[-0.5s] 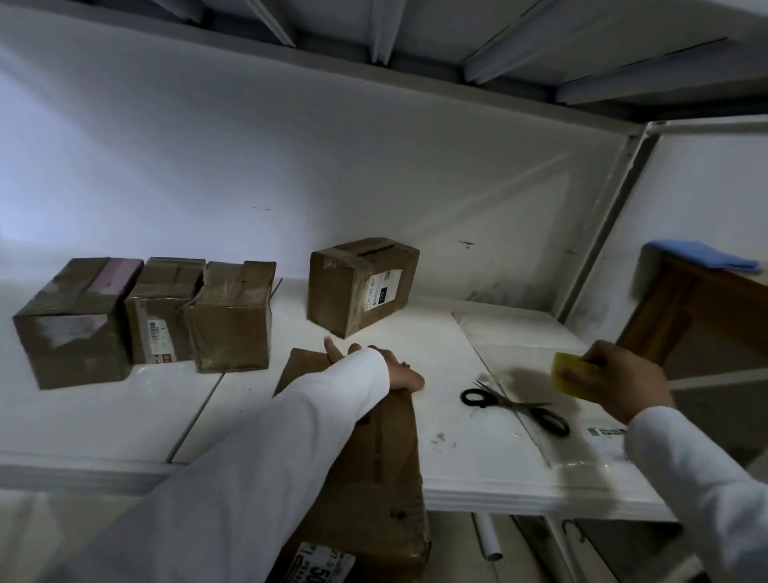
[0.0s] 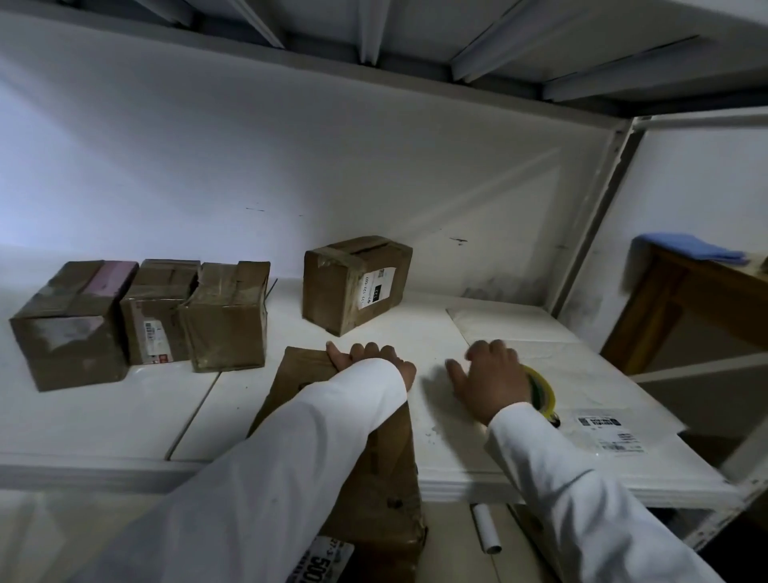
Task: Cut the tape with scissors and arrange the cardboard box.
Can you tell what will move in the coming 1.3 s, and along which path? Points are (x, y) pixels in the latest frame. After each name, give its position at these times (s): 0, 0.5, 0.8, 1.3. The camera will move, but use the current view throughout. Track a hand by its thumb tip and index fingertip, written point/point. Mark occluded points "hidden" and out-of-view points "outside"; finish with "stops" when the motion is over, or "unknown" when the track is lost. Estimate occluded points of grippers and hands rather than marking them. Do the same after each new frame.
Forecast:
large brown cardboard box with 5007 label: (370, 469) (352, 465) (336, 464) (388, 332)
yellow tape roll: (538, 394) (507, 411) stops
left hand: (399, 359)/(381, 352) (392, 316)/(390, 328) (310, 368)/(269, 391) (332, 279)/(326, 307)
right hand: (448, 354)/(470, 351) (395, 355)/(379, 376) (403, 364)/(408, 407) (407, 279)/(417, 293)

